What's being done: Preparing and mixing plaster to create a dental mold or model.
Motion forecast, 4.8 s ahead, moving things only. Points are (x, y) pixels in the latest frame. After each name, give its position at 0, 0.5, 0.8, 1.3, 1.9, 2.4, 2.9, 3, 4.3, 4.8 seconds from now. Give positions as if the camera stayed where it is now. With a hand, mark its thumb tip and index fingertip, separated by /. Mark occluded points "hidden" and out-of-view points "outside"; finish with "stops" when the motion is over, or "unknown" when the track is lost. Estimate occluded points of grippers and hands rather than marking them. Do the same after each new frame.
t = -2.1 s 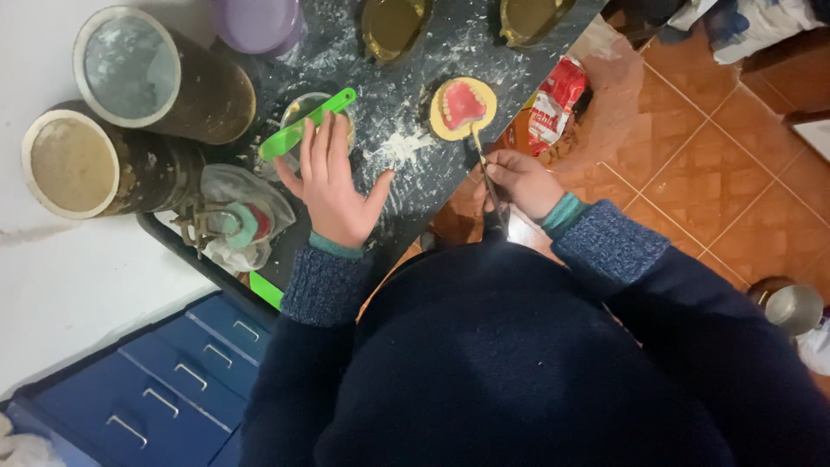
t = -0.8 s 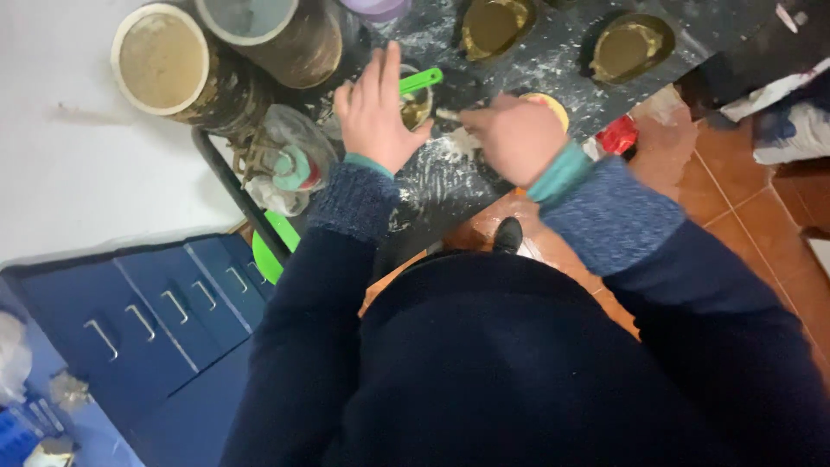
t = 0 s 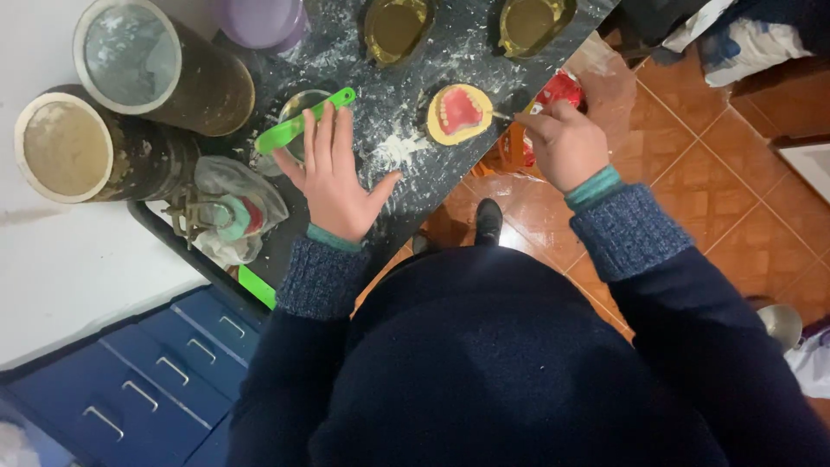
thin metal plaster knife: (519, 119) (484, 162) (423, 144) (391, 135) (588, 14) outside outside stops
pink denture on yellow plaster base: (460, 113) (460, 113) (460, 113) (460, 113) (460, 113) (458, 138) (470, 147) (491, 147) (803, 120) outside
clear plastic mixing cup: (313, 125) (313, 125) (313, 125) (313, 135) (340, 155) (340, 155) (340, 155) (340, 155) hidden hidden
left hand: (399, 176)/(341, 111) (378, 175)/(311, 118) (371, 161)/(292, 92) (363, 141)/(294, 78) (378, 146)/(315, 83) (465, 175)/(414, 94) (465, 177)/(456, 78) (475, 181)/(480, 74) (709, 134)/outside outside
right hand: (529, 132)/(518, 118) (495, 169)/(484, 151) (438, 151)/(423, 134) (413, 152)/(390, 135) (591, 29)/(589, 4) outside (662, 68)/(682, 32) (684, 106)/(708, 70) (716, 299)/(770, 295) (735, 294)/(790, 294)

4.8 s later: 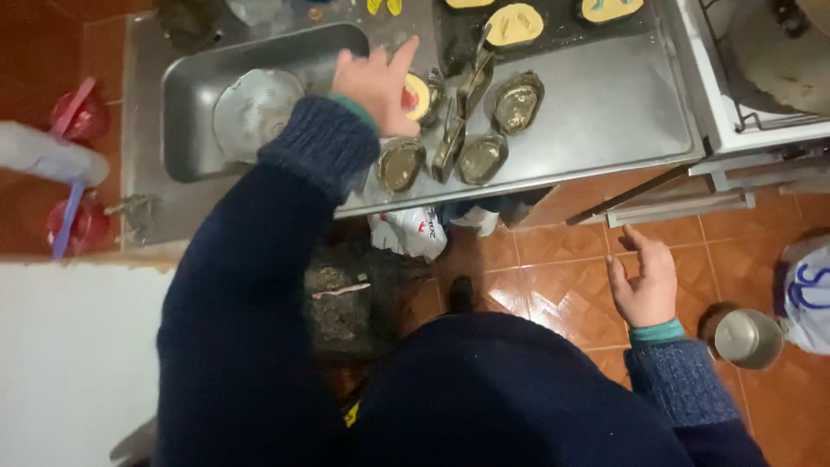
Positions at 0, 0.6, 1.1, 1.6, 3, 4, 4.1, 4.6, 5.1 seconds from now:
pink denture on yellow plaster base: (410, 97) (457, 128) (421, 129) (410, 141) hidden hidden hidden hidden hidden
oval brass dental flask: (330, 278) (330, 278) (330, 278) (330, 278) (330, 278) outside outside outside outside
left hand: (410, 134)/(414, 38) (442, 152)/(466, 84) (404, 144)/(435, 82) (389, 164)/(416, 83) outside outside outside outside outside
right hand: (611, 257)/(626, 228) (638, 268)/(660, 238) (621, 227)/(639, 194) (629, 240)/(643, 206) (326, 436)/(306, 442) outside outside outside outside

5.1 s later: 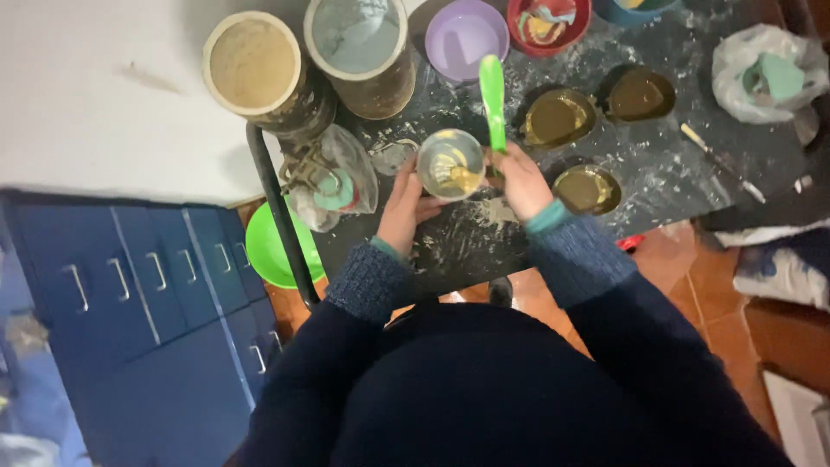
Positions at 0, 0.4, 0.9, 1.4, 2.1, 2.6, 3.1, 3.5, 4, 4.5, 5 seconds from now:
clear plastic mixing cup: (451, 165) (501, 208) (463, 214) stops
green plastic spatula: (494, 110) (558, 174) (607, 175) (608, 187) (391, 249) (417, 260) (429, 254) (474, 228) (494, 240) (404, 264) (420, 264)
canister of yellow plaster powder: (266, 75) (266, 75) (276, 54) (170, 50) (390, 243) (396, 243) (393, 242) (388, 239) (386, 240) (393, 246) (395, 246)
left hand: (412, 174)/(413, 157) (470, 201)/(479, 185) (289, 93)/(250, 73) (211, 122)/(145, 105) (369, 330)/(339, 305) (392, 329)/(365, 299) (397, 327)/(371, 297) (392, 325)/(366, 298) (392, 324)/(363, 300) (400, 332)/(379, 300) (401, 332)/(377, 303)
right hand: (498, 155)/(486, 150) (558, 218)/(545, 213) (600, 217)/(588, 211) (599, 233)/(588, 231) (412, 271)/(396, 254) (421, 259)/(414, 253) (454, 237)/(447, 244) (512, 215)/(500, 222) (510, 269)/(508, 253) (410, 282)/(399, 268) (440, 256)/(432, 258)

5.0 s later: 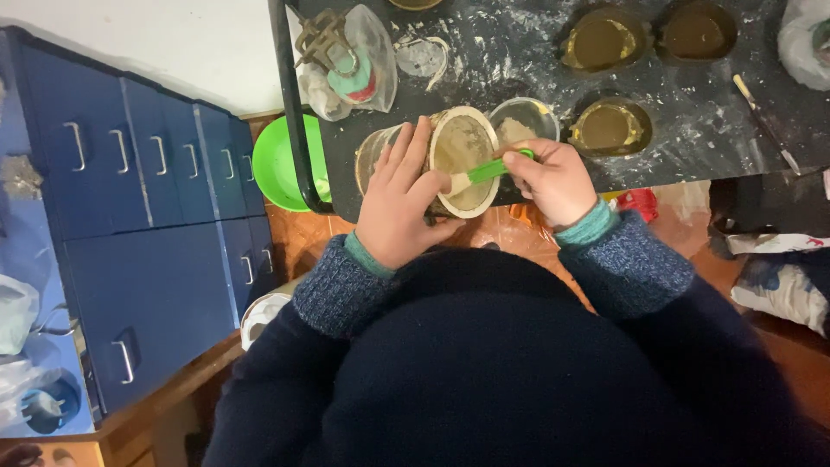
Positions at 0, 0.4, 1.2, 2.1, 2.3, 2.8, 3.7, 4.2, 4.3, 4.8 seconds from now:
green plastic spatula: (477, 174) (542, 140) (473, 154) (489, 173) (519, 156) (547, 144) (572, 127) (470, 183) (474, 180) (498, 166)
canister of yellow plaster powder: (444, 163) (443, 155) (444, 161) (446, 162) (446, 157) (435, 148) (437, 153) (445, 161) stops
left hand: (458, 223)/(443, 183) (456, 215)/(438, 175) (460, 220)/(443, 180) (462, 222)/(449, 183) (463, 217)/(450, 174) (448, 205)/(427, 173) (451, 211)/(429, 177) (462, 219)/(447, 183) stops
right hand: (508, 158)/(497, 161) (585, 131)/(572, 133) (501, 163)/(482, 149) (524, 163)/(511, 161) (564, 145)/(552, 145) (563, 158)/(557, 142) (615, 128)/(610, 117) (490, 175)/(482, 166) (501, 171)/(490, 165) (531, 157)/(523, 152)

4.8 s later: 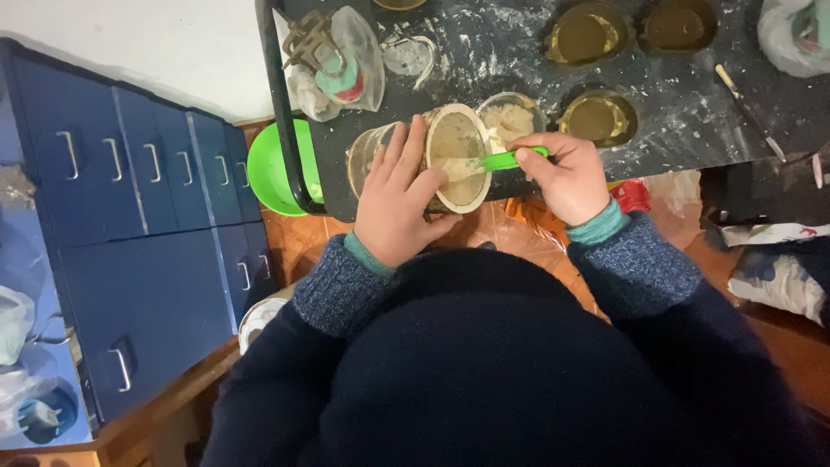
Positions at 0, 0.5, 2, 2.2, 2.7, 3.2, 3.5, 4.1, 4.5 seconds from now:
clear plastic mixing cup: (510, 126) (510, 126) (510, 126) (510, 126) (510, 126) (484, 114) (487, 104) stops
green plastic spatula: (488, 163) (557, 122) (505, 137) stops
canister of yellow plaster powder: (436, 160) (425, 144) outside outside outside stops
purple plastic bowl: hidden hidden outside outside outside (565, 57) (560, 68) stops
left hand: (454, 219)/(439, 180) (438, 200)/(414, 170) outside outside outside (451, 105)/(456, 84) (441, 121)/(443, 100) (434, 141)/(436, 118) (435, 147)/(438, 126)
right hand: (521, 154)/(512, 149) (589, 132)/(584, 119) (524, 1)/outside outside (523, 2)/outside (566, 122)/(590, 105) (563, 132)/(583, 110) stops

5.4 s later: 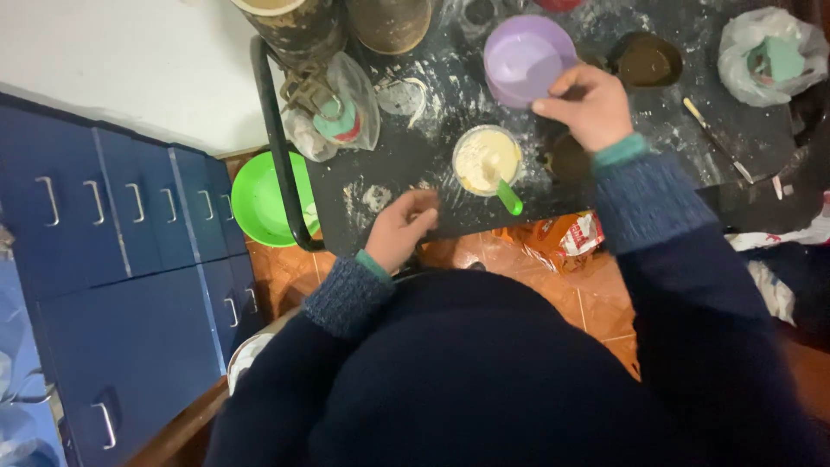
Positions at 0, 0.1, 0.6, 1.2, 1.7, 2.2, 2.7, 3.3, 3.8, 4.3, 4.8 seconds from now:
green plastic spatula: (502, 188) (502, 188) (502, 188) (542, 171) (539, 178) (528, 160) (527, 152) (522, 158) (517, 162) (515, 165) (508, 164)
purple plastic bowl: (530, 61) (514, 31) outside (495, 21) (495, 21) (495, 21) (495, 21) (495, 21) (495, 21) hidden hidden
left hand: (431, 214)/(434, 195) (427, 218)/(430, 199) (402, 209)/(407, 194) (489, 210)/(481, 118) (496, 205)/(491, 123) (494, 201)/(487, 124) stops
right hand: (538, 109)/(553, 98) (518, 81)/(534, 69) (499, 31)/(522, 16) (536, 169)/(536, 158) (534, 185)/(530, 170) (520, 169)/(515, 159) (518, 160)/(516, 152) (515, 169)/(511, 159) (509, 170)/(506, 164) (505, 171)/(503, 166) (500, 172)/(497, 167)

